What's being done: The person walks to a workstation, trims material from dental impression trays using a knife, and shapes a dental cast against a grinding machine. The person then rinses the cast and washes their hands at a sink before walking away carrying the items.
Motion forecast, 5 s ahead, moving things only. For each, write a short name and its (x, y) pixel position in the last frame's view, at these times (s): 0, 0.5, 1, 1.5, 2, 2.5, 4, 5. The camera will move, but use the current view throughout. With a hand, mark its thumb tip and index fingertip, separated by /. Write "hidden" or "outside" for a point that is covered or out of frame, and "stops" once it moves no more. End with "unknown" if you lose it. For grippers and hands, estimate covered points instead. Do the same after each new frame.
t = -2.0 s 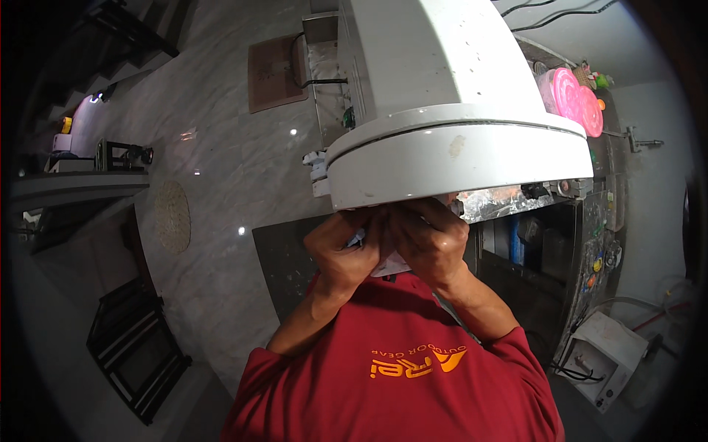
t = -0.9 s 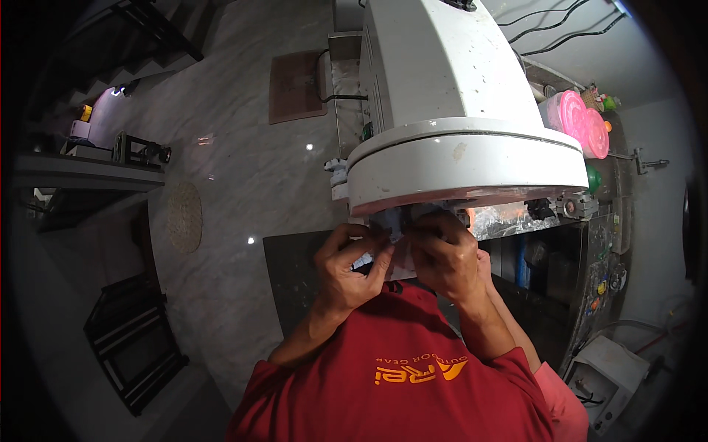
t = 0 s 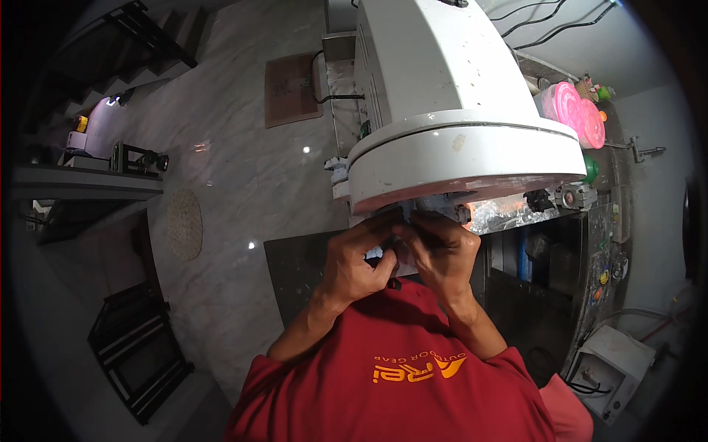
left hand: (390, 247)/(398, 222) (390, 246)/(401, 220) (382, 243)/(393, 221) (391, 248)/(410, 225) (392, 248)/(413, 222) (393, 246)/(414, 218) (390, 259)/(392, 229) (389, 249)/(389, 209)
right hand: (402, 230)/(414, 218) (411, 226)/(420, 215) (402, 222)/(412, 217) (428, 211)/(428, 201) (428, 211)/(423, 203) (426, 203)/(427, 195) (421, 249)/(422, 237) (407, 229)/(405, 212)

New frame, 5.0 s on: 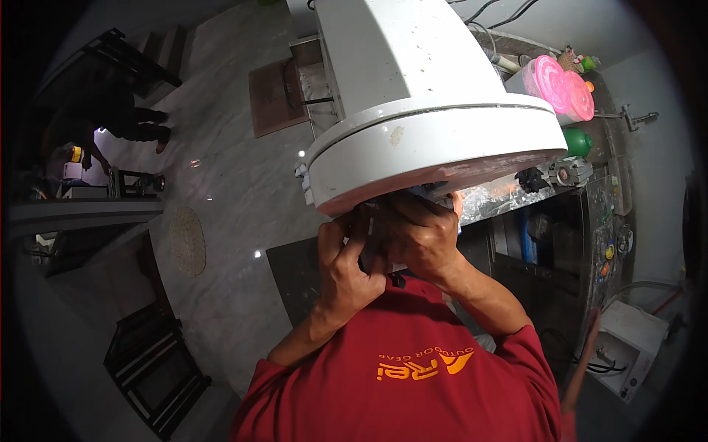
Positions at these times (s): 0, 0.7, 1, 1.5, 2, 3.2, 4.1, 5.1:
light blue dental cast: hidden (378, 215) (371, 208) (367, 211) (378, 227) hidden (417, 222) (467, 219)
left hand: (373, 247)/(368, 208) (372, 237)/(365, 221) (363, 230)/(360, 217) (358, 225)/(354, 218) (374, 244)/(362, 224) (391, 255)/(392, 217) (288, 151)/(296, 150) (320, 144)/(319, 136)
right hand: (388, 226)/(383, 210) (388, 231)/(394, 219) (380, 217)/(387, 210) (378, 211)/(380, 213) (396, 243)/(397, 236) (406, 205)/(402, 191) (405, 214)/(407, 204) (475, 226)/(473, 210)

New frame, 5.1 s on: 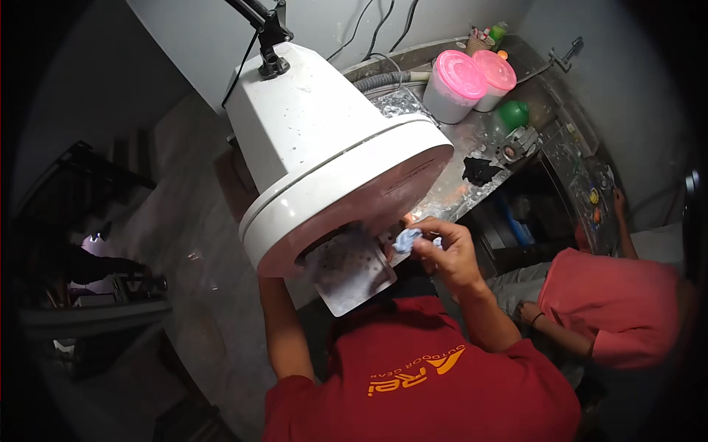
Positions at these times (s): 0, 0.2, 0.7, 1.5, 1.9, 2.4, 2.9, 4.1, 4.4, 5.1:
light blue dental cast: (407, 240) (469, 196) (528, 115) (547, 62) (553, 67) (563, 74) (521, 89) (527, 84) (525, 85) (519, 87)
left hand: (278, 218)/(277, 211) (246, 274)/(246, 264) (294, 350)/(293, 346) (415, 207)/(412, 213) (410, 217)/(407, 223) (474, 206)/(470, 215) (544, 88)/(542, 91) (528, 74)/(531, 84) (509, 95)/(511, 83) (514, 76)/(524, 83)
right hand: (416, 243)/(411, 230) (476, 196)/(462, 185) (532, 107)/(521, 96) (546, 52)/(545, 51) (547, 51)/(548, 53) (555, 69)/(562, 69) (523, 82)/(521, 80) (529, 83)/(525, 80) (525, 76)/(518, 76) (557, 69)/(557, 66)

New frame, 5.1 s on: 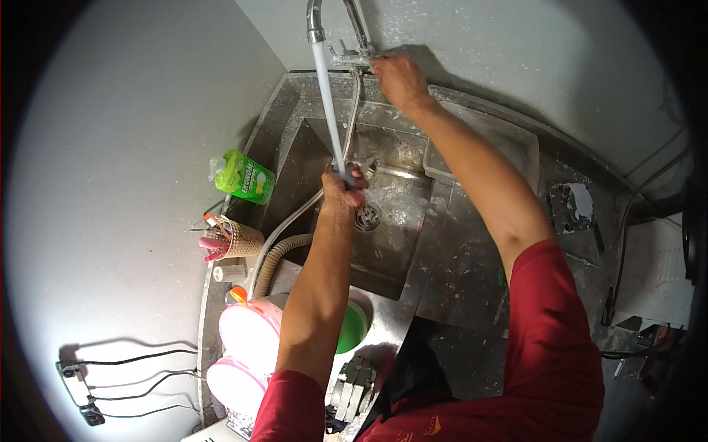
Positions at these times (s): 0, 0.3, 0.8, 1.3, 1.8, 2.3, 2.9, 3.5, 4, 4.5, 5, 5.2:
light blue dental cast: (346, 177) (350, 197) (307, 207) (309, 220) (319, 227) (333, 232) (387, 262) (441, 362) (566, 371) (605, 381) (601, 438) outside
blue tray with orange dental impression: (564, 303) (564, 303) (564, 303) (566, 295) (568, 279) (557, 272) (556, 350) (557, 405) (591, 417) outside outside outside
blue tray with yellow dental impression: (553, 280) (553, 280) (553, 280) (553, 280) (553, 280) (552, 277) (553, 367) (556, 414) (590, 427) outside outside outside
left hand: (327, 163)/(347, 163) (342, 169)/(354, 185) (325, 208)/(313, 206) (325, 218)/(307, 211) (339, 231)/(326, 223) (350, 238)/(347, 238) (406, 270)/(386, 251) (454, 363)/(446, 359) (567, 375)/(564, 371) (602, 388)/(599, 385) (598, 441)/(599, 439) outside
right hand: (375, 74)/(371, 64) (369, 43)/(379, 49) (501, 149)/(510, 115) (563, 300)/(569, 296) (568, 277)/(566, 272) (540, 273)/(560, 264) (561, 346)/(553, 340) (547, 407)/(553, 404) (591, 414)/(585, 412) outside outside outside

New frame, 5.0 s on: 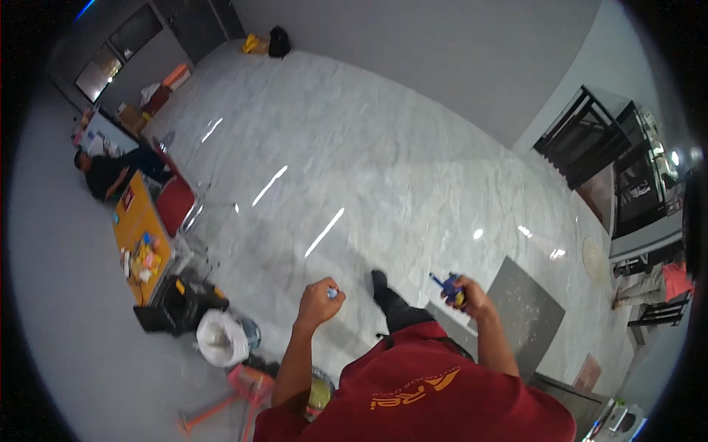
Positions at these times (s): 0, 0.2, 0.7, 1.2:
light blue dental cast: (332, 293) (326, 234) (275, 128) (284, 57)
blue tray with orange dental impression: (454, 281) (410, 212) hidden hidden
blue tray with yellow dental impression: (454, 295) (410, 228) (375, 127) (373, 91)
left hand: (341, 292)/(335, 289) (340, 231)/(336, 235) (285, 123)/(284, 128) (292, 55)/(290, 57)
right hand: (452, 281)/(447, 285) (403, 215)/(402, 219) (370, 126)/(379, 130) (374, 85)/(373, 89)

